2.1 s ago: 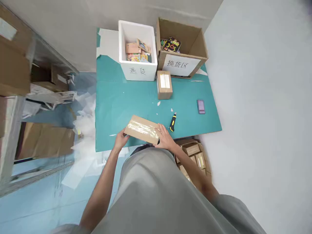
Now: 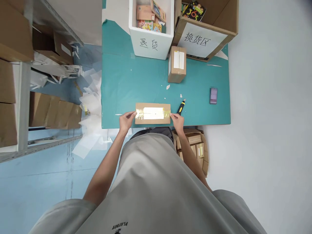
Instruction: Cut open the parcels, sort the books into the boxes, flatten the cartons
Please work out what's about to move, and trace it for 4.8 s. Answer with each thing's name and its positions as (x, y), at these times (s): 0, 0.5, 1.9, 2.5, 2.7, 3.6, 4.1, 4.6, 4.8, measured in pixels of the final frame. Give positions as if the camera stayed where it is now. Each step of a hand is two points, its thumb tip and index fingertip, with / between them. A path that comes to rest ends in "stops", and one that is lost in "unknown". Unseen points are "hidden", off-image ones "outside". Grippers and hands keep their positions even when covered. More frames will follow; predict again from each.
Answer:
long taped cardboard parcel: (153, 114) (153, 114) (152, 111) (160, 111) (164, 111) (150, 109) (139, 109) (155, 108) (159, 102)
left hand: (135, 113)/(135, 113) (140, 125)/(139, 121) (138, 112)/(135, 108) (153, 112)/(151, 108) (168, 116)/(168, 110) (134, 109)/(132, 109) (119, 109)/(117, 110) (140, 106)/(136, 106) (145, 103)/(140, 102)
right hand: (171, 114)/(169, 114) (165, 123)/(164, 122) (167, 110)/(169, 104) (178, 111)/(176, 110) (182, 111)/(179, 113) (164, 111)/(165, 113) (134, 115)/(134, 110) (170, 112)/(169, 112) (174, 108)/(172, 107)

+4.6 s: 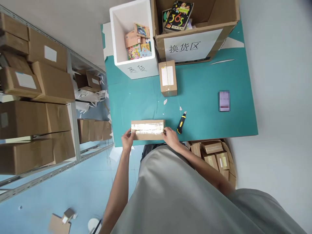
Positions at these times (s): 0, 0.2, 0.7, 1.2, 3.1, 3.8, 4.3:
long taped cardboard parcel: (148, 129) (151, 124) (155, 122) (155, 122) (143, 131) stops
small cardboard parcel with white labels: (168, 78) (168, 78) (168, 78) (183, 72) (184, 68) stops
black and yellow utility knife: (182, 122) (182, 122) (182, 122) (182, 122) hidden (136, 136) (135, 136)
left hand: (134, 130)/(133, 129) (138, 127)/(136, 125) (155, 97)/(149, 90) (181, 92)/(180, 83) (130, 139)/(133, 127) stops
right hand: (163, 132)/(164, 131) (167, 127)/(166, 126) (170, 92)/(177, 88) (183, 83)/(191, 80) unknown

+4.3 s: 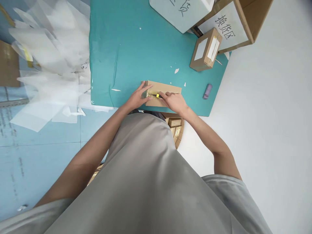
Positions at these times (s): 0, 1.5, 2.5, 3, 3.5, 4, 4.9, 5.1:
long taped cardboard parcel: (162, 95) (163, 95) (169, 94) (172, 94) (173, 93) (173, 92) (175, 93) (176, 92)
black and yellow utility knife: (160, 96) (190, 100) (193, 96) (189, 96) (169, 99) (167, 98) (195, 96) (192, 98)
left hand: (154, 99)/(152, 85) (153, 96)/(147, 84) (152, 96)/(144, 83) (170, 87)/(166, 85) (168, 85)/(165, 85) (168, 86)/(165, 86) (174, 87)/(171, 82) (182, 94)/(177, 80)
right hand: (160, 99)/(160, 93) (192, 101)/(189, 100) (188, 94)/(188, 97) (189, 98)/(187, 94) (170, 103)/(170, 93) (169, 105)/(169, 93) (194, 99)/(196, 90) (192, 99)/(192, 93)

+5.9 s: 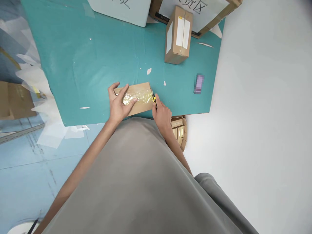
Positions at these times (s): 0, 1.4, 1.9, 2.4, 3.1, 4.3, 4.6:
long taped cardboard parcel: (135, 99) (113, 102) (134, 104) (132, 104) (131, 103) (135, 103) (136, 103)
black and yellow utility knife: (155, 101) (144, 104) (156, 106) (128, 106) (126, 104) (165, 102) (166, 101)
left hand: (139, 102)/(129, 86) (94, 116)/(92, 106) (114, 112)/(114, 106) (117, 111)/(114, 101) (116, 111)/(114, 101) (118, 108)/(113, 101) (118, 108)/(114, 101)
right hand: (156, 104)/(156, 93) (143, 100)/(142, 104) (155, 107)/(155, 106) (128, 110)/(127, 104) (129, 107)/(122, 101) (165, 104)/(160, 101) (165, 103)/(162, 102)

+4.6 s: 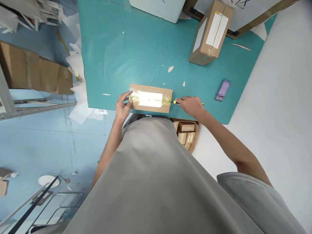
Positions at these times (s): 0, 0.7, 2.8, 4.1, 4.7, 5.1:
long taped cardboard parcel: (151, 98) (149, 100) (140, 99) (140, 99) (144, 97) (144, 97)
black and yellow utility knife: (181, 102) (179, 108) hidden (136, 123) (153, 121) (167, 107)
left hand: (133, 100)/(132, 92) (129, 99)/(128, 91) (132, 89)/(132, 87) (130, 88)/(132, 86) (137, 88)/(134, 78) (138, 88)/(133, 81)
right hand: (180, 104)/(177, 102) (175, 109)/(172, 105) unknown

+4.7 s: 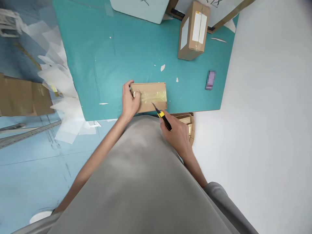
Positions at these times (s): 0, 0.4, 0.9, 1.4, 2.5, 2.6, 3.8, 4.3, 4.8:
long taped cardboard parcel: (149, 98) (149, 97) (148, 97) (148, 96) (148, 97) (149, 96) (130, 101) (153, 95) (154, 94)
black and yellow utility knife: (163, 118) (171, 103) (168, 104) (169, 110) (180, 90) stops
left hand: (141, 90)/(136, 81) (143, 89)/(135, 84) (142, 88)/(134, 84) (142, 89)/(135, 84) (141, 90)/(133, 85) (142, 90)/(133, 84) (103, 97)/(101, 100) (131, 93)/(132, 92) unknown
right hand: (163, 120)/(162, 109) (172, 105)/(173, 96) (169, 107)/(171, 100) (170, 113)/(171, 104) (168, 98)/(165, 87) (166, 100)/(162, 87) (152, 96)/(150, 95) (170, 97)/(170, 95) (171, 94)/(170, 92)

